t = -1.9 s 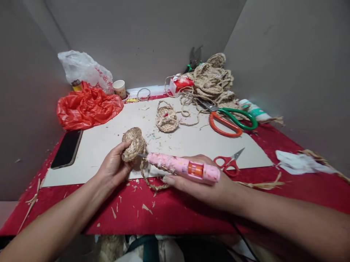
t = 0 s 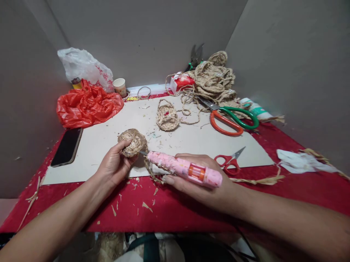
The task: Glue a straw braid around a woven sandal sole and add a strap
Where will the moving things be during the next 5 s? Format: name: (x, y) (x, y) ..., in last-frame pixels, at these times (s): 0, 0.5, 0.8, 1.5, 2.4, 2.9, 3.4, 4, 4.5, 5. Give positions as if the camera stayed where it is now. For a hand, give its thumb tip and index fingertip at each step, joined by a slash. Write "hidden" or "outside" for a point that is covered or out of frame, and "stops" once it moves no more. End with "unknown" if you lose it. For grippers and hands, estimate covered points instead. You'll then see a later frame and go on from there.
woven straw sandal sole with braid tail: (132, 143) (133, 143) (133, 143) (134, 143) (115, 129) (103, 126) (108, 128) (110, 127) (110, 129) (115, 131)
pink hot glue gun: (185, 169) (185, 171) (184, 171) (181, 173) (159, 196) (149, 187) (155, 198) stops
left hand: (133, 142)/(133, 136) (134, 143)/(134, 136) (134, 142)/(135, 136) (135, 142)/(137, 136) (119, 130)/(114, 126) (109, 130)/(103, 120) (114, 135)/(108, 126) (114, 133)/(108, 122) (116, 133)/(109, 122) (121, 134)/(113, 123)
right hand: (164, 178)/(169, 181) (164, 178)/(174, 186) (164, 180)/(176, 187) (164, 182)/(181, 188) (166, 197)/(165, 190) (157, 196)/(157, 182) (144, 160)/(142, 136) (149, 160)/(142, 136) (154, 163)/(139, 137) (154, 167)/(136, 136)

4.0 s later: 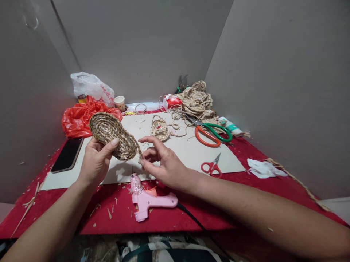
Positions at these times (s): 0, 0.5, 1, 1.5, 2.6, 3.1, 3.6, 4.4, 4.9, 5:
woven straw sandal sole with braid tail: (114, 136) (114, 137) (117, 139) (117, 138) (129, 125) (141, 113) (153, 110) (145, 143) (139, 178) (139, 178)
left hand: (117, 140)/(113, 132) (118, 140)/(113, 132) (122, 142)/(116, 133) (121, 139)/(114, 133) (138, 125)/(127, 120) (152, 110)/(139, 107) (168, 111)/(156, 107) (114, 129)/(123, 126) (141, 143)/(139, 152) (139, 142)/(138, 151)
right hand: (143, 164)/(139, 144) (148, 165)/(136, 145) (148, 169)/(134, 144) (141, 165)/(138, 140) (144, 152)/(148, 155) (151, 134)/(152, 141) (159, 127)/(147, 134) (155, 145)/(157, 158) (149, 177)/(161, 185) (147, 176)/(159, 181)

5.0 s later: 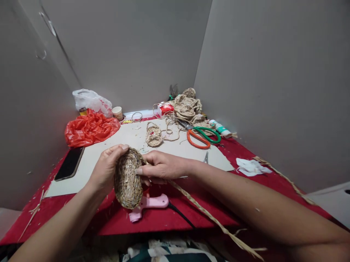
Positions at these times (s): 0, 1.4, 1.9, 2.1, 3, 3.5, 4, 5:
woven straw sandal sole with braid tail: (129, 178) (124, 170) (124, 168) (124, 168) (122, 163) (122, 164) (126, 168) (127, 169)
pink hot glue gun: (145, 204) (145, 204) (145, 204) (145, 204) (138, 203) (181, 156) (157, 154) (158, 152)
left hand: (129, 148)/(128, 156) (127, 154)/(126, 154) (126, 152)/(125, 150) (125, 152)/(124, 150) (120, 151)/(119, 149) (122, 151)/(121, 149) (127, 153)/(128, 151) (127, 155)/(128, 153)
right hand: (135, 176)/(146, 181) (139, 162)/(130, 156) (138, 168)/(131, 151) (139, 169)/(130, 152) (150, 209)/(145, 200) (172, 170)/(158, 154) (146, 162)/(150, 170) (149, 159)/(161, 174)

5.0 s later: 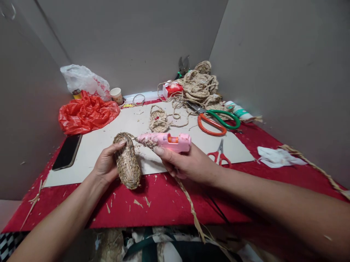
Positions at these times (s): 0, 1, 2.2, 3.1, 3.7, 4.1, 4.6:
pink hot glue gun: (166, 142) (167, 143) (167, 147) (167, 151) (166, 154) (166, 152) (165, 151)
left hand: (126, 144)/(128, 142) (126, 144)/(128, 141) (125, 143)/(126, 140) (122, 141)/(123, 139) stops
right hand: (154, 151)/(169, 167) (154, 151)/(170, 168) (154, 159)/(170, 170) (154, 162)/(162, 174) (153, 169)/(165, 181) (155, 164)/(167, 177) (155, 164)/(173, 176)

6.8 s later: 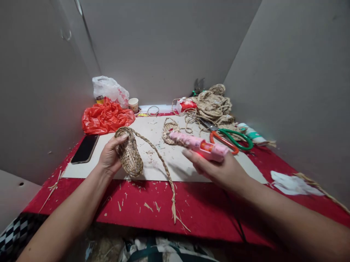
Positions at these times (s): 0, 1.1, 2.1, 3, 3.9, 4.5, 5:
woven straw sandal sole with braid tail: (129, 152) (129, 158) (133, 158) (137, 161) (137, 160) (138, 162) (139, 163)
pink hot glue gun: (200, 146) hidden (174, 145) stops
left hand: (129, 137)/(129, 135) (134, 143)/(132, 139) (135, 142)/(132, 137) (140, 145)/(136, 141) (141, 146)/(136, 140) (144, 148)/(138, 142) (145, 149)/(140, 143)
right hand: (182, 155)/(181, 159) (154, 154)/(138, 144) (152, 161)/(146, 153) (152, 158)/(145, 156) (151, 158)/(149, 155) (153, 161)/(150, 160) (155, 160)/(153, 164)

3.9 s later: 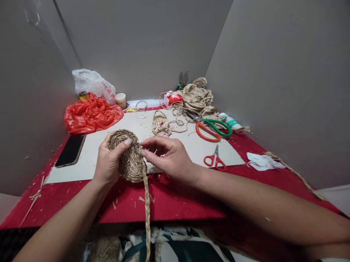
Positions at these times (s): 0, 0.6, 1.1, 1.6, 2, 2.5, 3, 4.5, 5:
woven straw sandal sole with braid tail: (128, 156) (129, 157) (131, 159) (131, 158) (135, 148) (132, 151) (131, 152) (128, 149) (125, 148)
pink hot glue gun: (163, 135) (163, 135) (163, 135) (163, 135) (163, 135) (163, 135) (163, 135) (166, 149) (174, 143)
left hand: (131, 140)/(125, 136) (134, 143)/(128, 137) (136, 144)/(130, 139) (136, 142)/(130, 138) (132, 139)/(137, 135) (138, 144)/(139, 142) (139, 146)/(138, 143) (134, 146)/(134, 144) (130, 143)/(130, 139)
right hand: (142, 153)/(140, 150) (144, 155)/(141, 154) (147, 154)/(144, 158) (143, 157)/(141, 156) (146, 146)/(146, 142) (147, 148)/(142, 145) (145, 151)/(142, 148) (167, 151)/(163, 145) (176, 144)/(176, 137)

